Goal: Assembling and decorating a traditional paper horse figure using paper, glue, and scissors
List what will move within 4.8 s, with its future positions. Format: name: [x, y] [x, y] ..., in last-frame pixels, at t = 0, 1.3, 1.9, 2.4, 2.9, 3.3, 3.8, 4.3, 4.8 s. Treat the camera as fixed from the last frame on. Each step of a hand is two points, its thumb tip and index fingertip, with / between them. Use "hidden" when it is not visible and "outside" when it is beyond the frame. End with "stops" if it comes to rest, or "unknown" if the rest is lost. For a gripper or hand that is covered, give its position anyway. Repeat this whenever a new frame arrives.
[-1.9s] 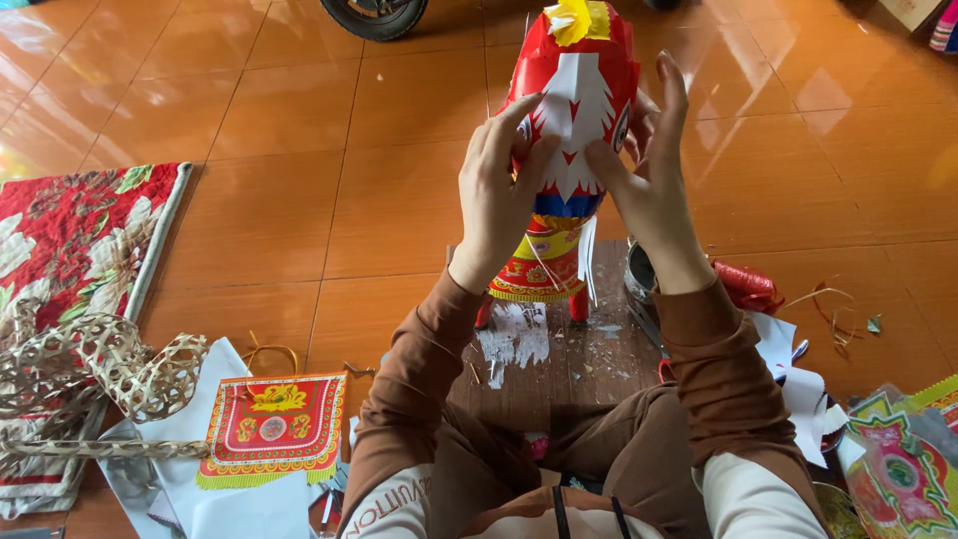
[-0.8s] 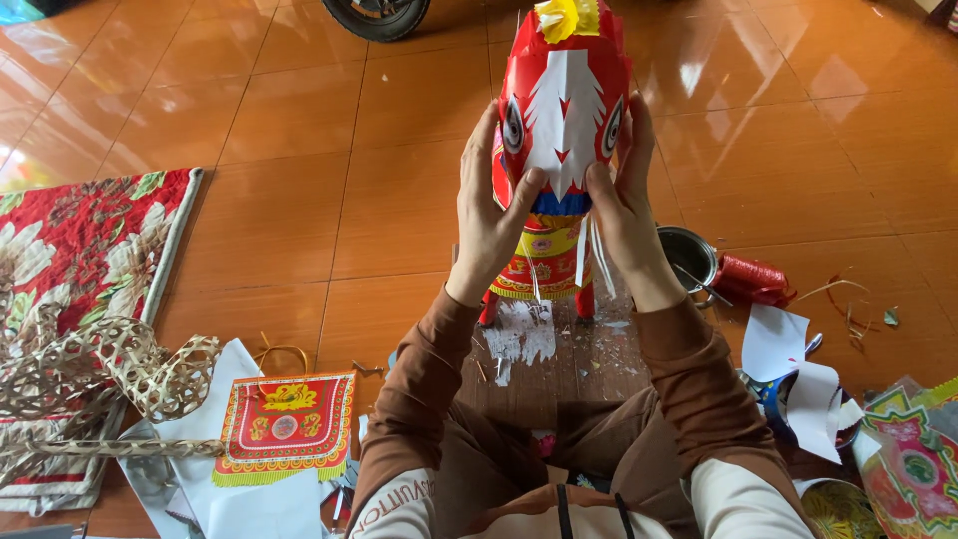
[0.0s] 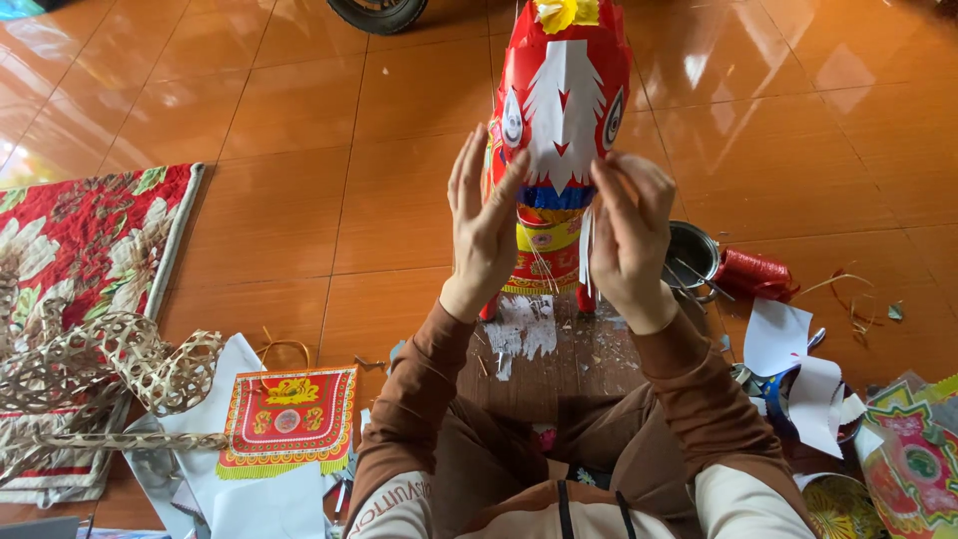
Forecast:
white fringed paper strip: hidden [793, 534] [824, 332] [883, 107] [756, 39] hidden hidden hidden hidden
left hand: [513, 189]/[529, 151] [426, 268]/[430, 255] [374, 337]/[357, 316] [551, 245]/[500, 183] [587, 218]/[540, 165] [595, 215]/[550, 164] [609, 205]/[548, 153] [610, 214]/[559, 159] [602, 213]/[551, 162]
right hand: [609, 197]/[590, 158] [836, 446]/[829, 442] [814, 328]/[818, 330] [955, 122]/[920, 97] outside unknown

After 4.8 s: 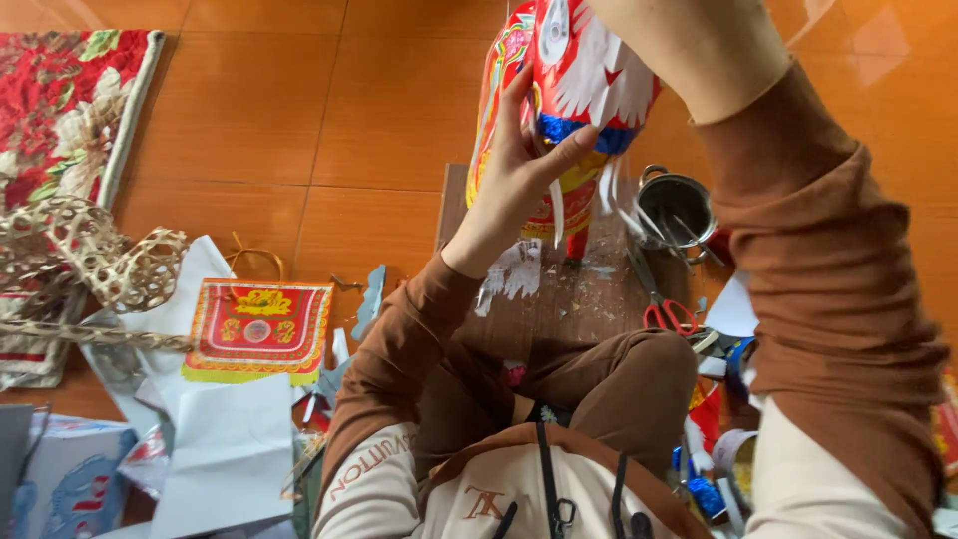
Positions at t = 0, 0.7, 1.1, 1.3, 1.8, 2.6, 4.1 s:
folded red paper piece: hidden hidden [714, 456] [697, 457] [714, 468] [562, 404] [534, 402]
white fringed paper strip: hidden hidden [728, 484] [713, 484] [676, 482] stops
left hand: [584, 142]/[540, 68] [506, 188]/[470, 138] [464, 311]/[463, 299] [487, 331]/[491, 325] [516, 367]/[522, 362] [562, 393]/[568, 391] [540, 374]/[545, 371]
right hand: [693, 112]/[692, 117] [763, 268]/[759, 274] [722, 492]/[734, 473] [671, 463]/[673, 457] [705, 486]/[715, 485] [594, 372]/[586, 375] [546, 369]/[549, 366]

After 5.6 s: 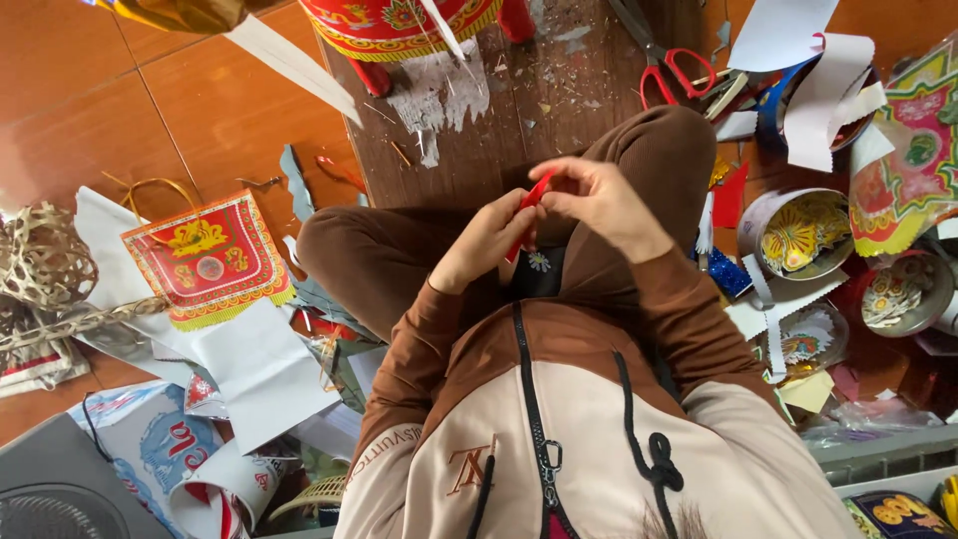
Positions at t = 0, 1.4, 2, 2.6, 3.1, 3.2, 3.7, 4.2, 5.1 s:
folded red paper piece: [531, 204] [545, 203] [508, 140] stops
folded red paper piece: [730, 196] [730, 196] [723, 187] [750, 185] [762, 188] [762, 176] [584, 228] [579, 208] [565, 203]
left hand: [533, 210]/[542, 217] [526, 224]/[533, 247] [454, 165]/[442, 138] [481, 188]/[488, 177] [500, 197]/[509, 185] [507, 198]/[514, 186] [601, 193]/[609, 180] [580, 192]/[572, 190] [532, 169]/[542, 154]
right hand: [542, 197]/[531, 176] [571, 157]/[569, 169] [722, 205]/[735, 196] [765, 194]/[767, 191] [771, 194]/[779, 188] [782, 181]/[791, 174] [601, 220]/[593, 229] [613, 194]/[603, 179] [578, 173]/[574, 165]

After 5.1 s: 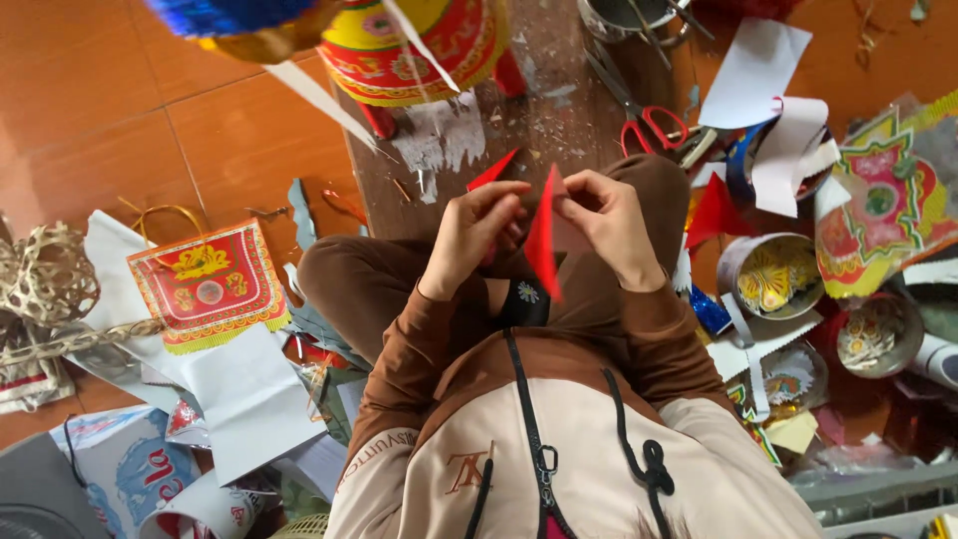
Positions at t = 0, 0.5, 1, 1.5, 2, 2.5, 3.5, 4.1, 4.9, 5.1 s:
folded red paper piece: [545, 232] [528, 237] [531, 244] [531, 246] [531, 244] [534, 207] [531, 224] [539, 212] [552, 218] [565, 211]
left hand: [515, 202]/[525, 188] [527, 217]/[528, 205] [533, 215]/[535, 209] [531, 220]/[535, 214] [530, 219]/[535, 217] [509, 205]/[502, 170] [536, 234]/[539, 248] [537, 221]/[538, 242] [519, 238]/[529, 261] [529, 230]/[527, 189]
right hand: [556, 206]/[553, 199] [541, 193]/[542, 186] [541, 191]/[545, 195] [541, 189]/[544, 190] [535, 199]/[540, 205] [567, 180]/[567, 181] [551, 214]/[539, 192] [546, 193]/[541, 196] [552, 175]/[551, 181] [570, 170]/[570, 178]

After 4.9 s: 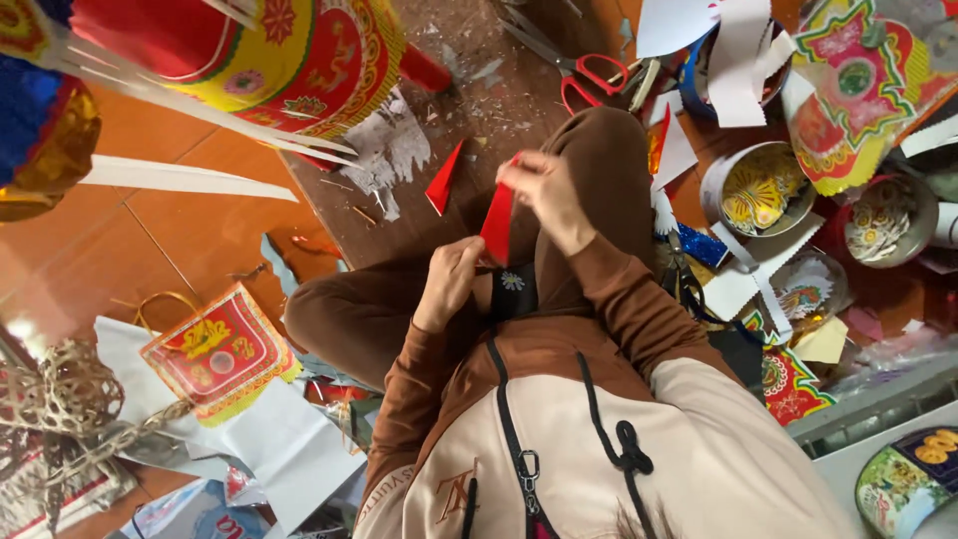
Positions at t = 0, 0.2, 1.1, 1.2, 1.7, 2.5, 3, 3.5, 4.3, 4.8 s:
folded red paper piece: [498, 219] [506, 211] [431, 199] [428, 199] [444, 226] [460, 221] [446, 224] [437, 214] [487, 172] [479, 171]
left hand: [479, 239]/[497, 260] [486, 231]/[474, 190] [464, 208]/[453, 181] [452, 213]/[443, 180] [469, 220]/[464, 212] [457, 209]/[473, 206] [467, 204]/[459, 181] [474, 208]/[456, 169] [465, 211]/[471, 210] [458, 211]/[463, 211]
right hand: [497, 170]/[497, 177] [512, 161]/[514, 170] [477, 215]/[452, 213] [478, 214]/[465, 211] [484, 196]/[483, 196] [511, 178]/[502, 185] [487, 204]/[490, 200] [475, 214]/[469, 218] [575, 120]/[572, 119] [644, 102]/[645, 74]

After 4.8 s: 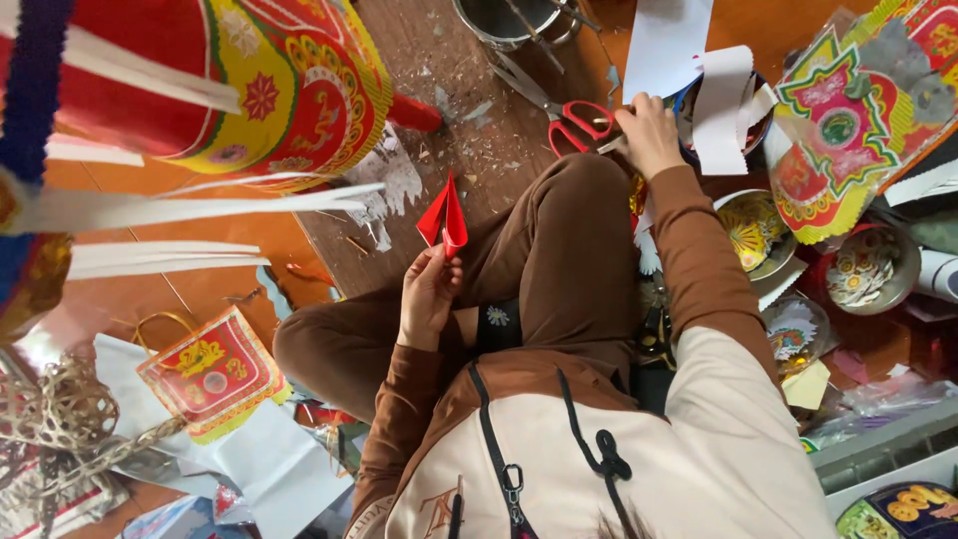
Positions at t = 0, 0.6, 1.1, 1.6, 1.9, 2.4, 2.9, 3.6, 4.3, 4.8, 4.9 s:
folded red paper piece: [431, 219] [431, 219] [431, 219] [431, 219] [431, 219] [440, 204] [463, 257] [424, 283] [384, 285] [418, 240] [422, 240]
folded red paper piece: [454, 217] [450, 213] [452, 258] [458, 271] [452, 266] [462, 278] [462, 278] [462, 278] [462, 278] hidden hidden
cream stapler: [614, 144] [569, 167] [478, 268] [477, 280] [476, 268] [515, 237] [502, 254] [502, 279] [477, 262] [487, 243] [484, 245]
left hand: [438, 249]/[444, 249] [450, 238]/[455, 236] [442, 262]/[440, 255] [469, 280]/[464, 257] [453, 263]/[455, 264] [443, 208]/[435, 204] [458, 249]/[449, 242] [443, 247]/[452, 247] [453, 258]/[443, 229] [454, 242]/[463, 244] [452, 241]/[461, 243]
right hand: [621, 145]/[620, 119] [580, 175]/[577, 163] [478, 278]/[477, 259] [473, 292]/[470, 273] [474, 278]/[473, 256] [497, 242]/[503, 231] [470, 244]/[465, 234] [482, 229]/[479, 230] [458, 267]/[449, 263] [461, 245]/[470, 233] [461, 248]/[467, 234]

